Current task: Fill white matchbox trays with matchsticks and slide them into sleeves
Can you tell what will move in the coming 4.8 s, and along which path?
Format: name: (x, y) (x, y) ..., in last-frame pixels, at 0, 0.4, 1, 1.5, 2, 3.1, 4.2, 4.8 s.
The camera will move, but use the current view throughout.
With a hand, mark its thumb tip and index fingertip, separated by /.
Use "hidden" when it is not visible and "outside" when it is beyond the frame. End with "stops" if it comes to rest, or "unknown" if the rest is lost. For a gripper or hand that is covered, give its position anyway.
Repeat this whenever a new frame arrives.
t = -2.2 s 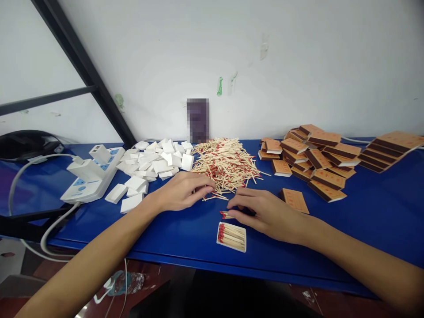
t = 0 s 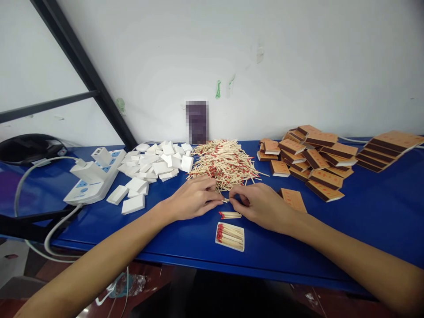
small bunch of red-tipped matchsticks: (230, 215) (230, 215) (230, 215) (230, 215) (230, 215) (230, 215) (230, 213) (228, 206)
left hand: (223, 202)/(224, 200) (203, 187)/(208, 189) (203, 196)/(203, 199) (206, 175)/(210, 172) (222, 204)/(224, 207) (221, 207)/(222, 202) (224, 208)/(223, 206) (224, 209)/(219, 206)
right hand: (233, 200)/(233, 204) (228, 200)/(228, 199) (231, 200)/(233, 206) (235, 201)/(234, 206) (235, 198)/(233, 202) (243, 200)/(243, 204) (232, 216)/(225, 211) (230, 207)/(227, 213)

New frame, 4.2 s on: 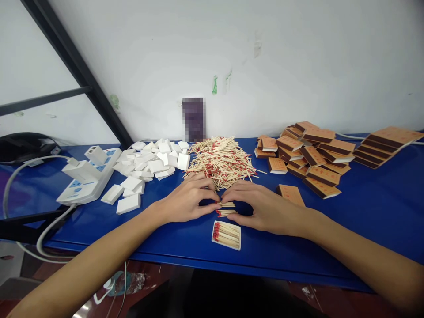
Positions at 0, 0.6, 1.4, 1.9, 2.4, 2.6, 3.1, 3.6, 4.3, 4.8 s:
white matchbox tray: (227, 235) (227, 235) (227, 235) (227, 235) (225, 237) (225, 230) (226, 225) (226, 221) (225, 225) (225, 225)
small bunch of red-tipped matchsticks: (227, 211) (225, 204) (226, 204) (227, 205) (224, 233) (223, 229) hidden hidden hidden hidden
left hand: (220, 206)/(219, 205) (220, 207)/(215, 204) (218, 206)/(213, 202) (218, 209)/(214, 207) (219, 245)/(215, 229) (219, 239)/(216, 223) (222, 236)/(218, 218) (221, 234)/(214, 215) (178, 182)/(185, 181) (183, 184)/(189, 189)
right hand: (229, 214)/(222, 209) (227, 206)/(224, 211) (228, 206)/(224, 210) (232, 208)/(228, 213) (229, 235)/(229, 244) (228, 229)/(226, 236) (230, 226)/(229, 233) (230, 229)/(222, 231) (229, 226)/(220, 213) (224, 197)/(223, 195)

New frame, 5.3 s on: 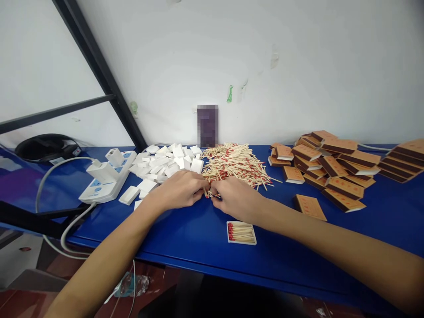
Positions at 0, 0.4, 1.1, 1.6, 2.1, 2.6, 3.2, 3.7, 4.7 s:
small bunch of red-tipped matchsticks: (209, 190) (214, 193) (218, 201) (234, 210) (241, 207) (239, 208) (243, 207) (243, 207) (239, 210)
left hand: (200, 190)/(202, 194) (206, 189)/(207, 192) (211, 190)/(211, 192) (229, 198)/(231, 198) (234, 204)/(236, 205) (230, 210)/(233, 214) (236, 204)/(239, 208) (235, 204)/(238, 208) (235, 217)/(228, 211)
right hand: (215, 197)/(217, 199) (225, 198)/(224, 204) (228, 201)/(225, 204) (251, 211)/(251, 216) (258, 211)/(258, 215) (250, 208)/(239, 205) (256, 209)/(249, 208) (258, 209)/(260, 214) (242, 210)/(243, 209)

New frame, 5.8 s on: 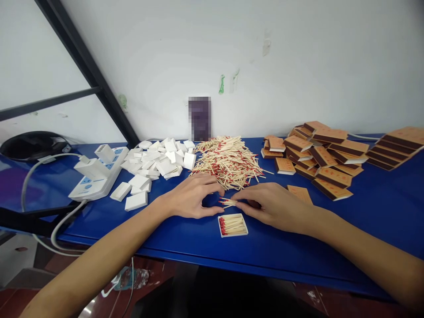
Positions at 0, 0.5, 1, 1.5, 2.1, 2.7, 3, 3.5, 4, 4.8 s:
left hand: (225, 210)/(223, 198) (222, 206)/(223, 197) (215, 201)/(220, 198) (218, 201)/(220, 200) (224, 205)/(227, 202) (226, 205)/(228, 203) (225, 203)/(222, 200) stops
right hand: (238, 204)/(231, 205) (242, 202)/(231, 204) (248, 201)/(234, 202) (244, 201)/(233, 201) (248, 204)/(235, 205) (235, 205)/(233, 205) (232, 204)/(236, 207) (232, 202)/(231, 206) stops

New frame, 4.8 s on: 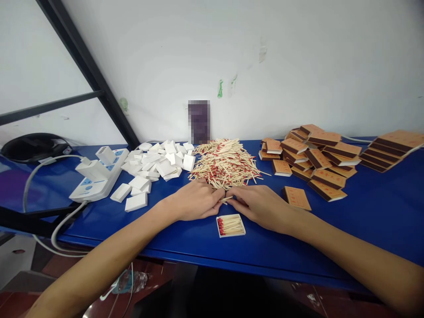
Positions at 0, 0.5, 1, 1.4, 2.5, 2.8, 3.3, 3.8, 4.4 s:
white matchbox tray: (231, 225) (231, 225) (231, 225) (231, 225) (231, 225) (231, 225) (231, 225) (232, 226) (229, 217)
small bunch of red-tipped matchsticks: (227, 199) (226, 196) (225, 195) (225, 196) (224, 195) (224, 194) (229, 202) (231, 220) hidden
left hand: (221, 203)/(215, 201) (219, 200)/(215, 198) (218, 199)/(213, 198) (218, 198)/(213, 200) (217, 199)/(212, 201) (215, 198)/(211, 202) (218, 211)/(217, 213) (222, 225)/(221, 223) (224, 230)/(224, 207)
right hand: (229, 200)/(233, 204) (231, 201)/(223, 198) (229, 204)/(233, 206) (233, 205)/(237, 211) (227, 201)/(227, 206) (232, 201)/(232, 206) (245, 209)/(248, 214) (242, 235)/(231, 221) (241, 225)/(229, 215)

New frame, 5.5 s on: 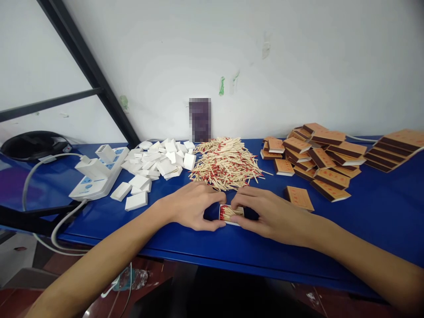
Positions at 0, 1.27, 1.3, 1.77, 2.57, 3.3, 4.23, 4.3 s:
orange-brown matchbox sleeve: (299, 199) (299, 199) (299, 199) (299, 199) (299, 199) (300, 199) (260, 217) (260, 218)
right hand: (233, 216)/(236, 218) (235, 214)/(231, 217) (235, 215)/(231, 217) (240, 219)/(230, 216) (235, 213)/(238, 219) (299, 207)/(302, 194) (254, 224)/(248, 208) (254, 226)/(248, 210)

